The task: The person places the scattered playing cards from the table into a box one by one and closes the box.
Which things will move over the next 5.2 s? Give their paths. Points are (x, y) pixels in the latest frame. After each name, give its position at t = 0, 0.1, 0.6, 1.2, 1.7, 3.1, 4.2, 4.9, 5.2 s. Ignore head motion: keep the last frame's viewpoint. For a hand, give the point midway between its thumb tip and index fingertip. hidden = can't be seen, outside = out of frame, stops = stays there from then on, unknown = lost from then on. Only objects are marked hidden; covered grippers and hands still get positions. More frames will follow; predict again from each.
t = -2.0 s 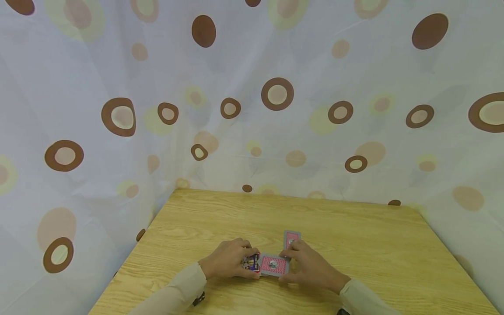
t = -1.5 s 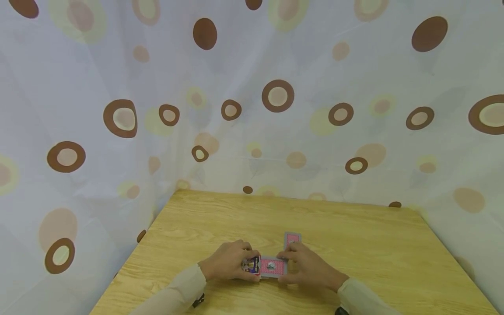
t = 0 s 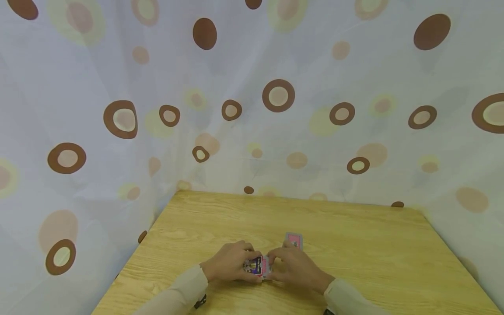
pink-backed playing card: (294, 243) (294, 243) (294, 243) (294, 243) (293, 243) (296, 240) (287, 246) stops
right hand: (272, 266) (272, 267) (269, 269) (279, 256) (292, 247) (303, 240) (294, 246) (295, 244) (293, 248)

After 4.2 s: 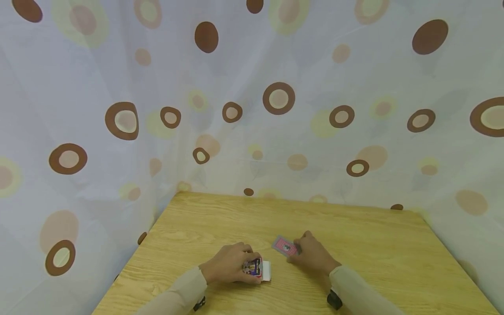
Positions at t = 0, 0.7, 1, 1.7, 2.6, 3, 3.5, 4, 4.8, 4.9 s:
pink-backed playing card: (287, 248) (287, 249) (286, 251) (290, 249) (289, 251) (285, 254) (282, 257) (280, 261) (277, 269) (276, 269)
right hand: (294, 248) (295, 246) (293, 250) (299, 248) (297, 250) (294, 252) (291, 255) (289, 259) (286, 266) (285, 266)

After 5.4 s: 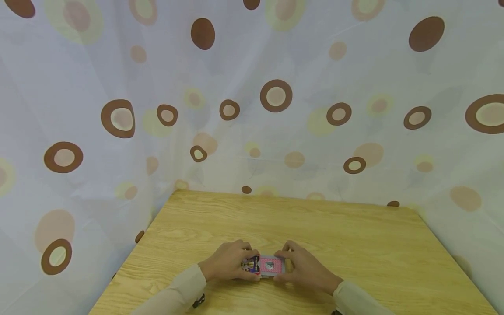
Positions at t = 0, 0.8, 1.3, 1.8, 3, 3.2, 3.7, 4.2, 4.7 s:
purple playing card box: (248, 264) (249, 265) (251, 265) (251, 267) (257, 259) (260, 261) (264, 265) (267, 262) (268, 262)
left hand: (265, 263) (267, 264) (268, 266) (267, 265) (272, 246) (272, 244) (269, 245) stops
right hand: (279, 262) (270, 264) (270, 267) (270, 269) (276, 248) (278, 247) (279, 243) (285, 245) (281, 242)

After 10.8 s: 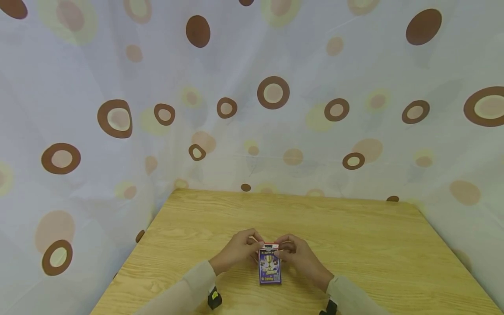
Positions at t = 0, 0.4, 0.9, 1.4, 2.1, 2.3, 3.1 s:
left hand: (268, 240) (269, 239) (269, 239) (270, 244) (269, 247) (268, 246) (272, 254)
right hand: (281, 243) (281, 243) (281, 243) (281, 245) (278, 250) (276, 257) (277, 255)

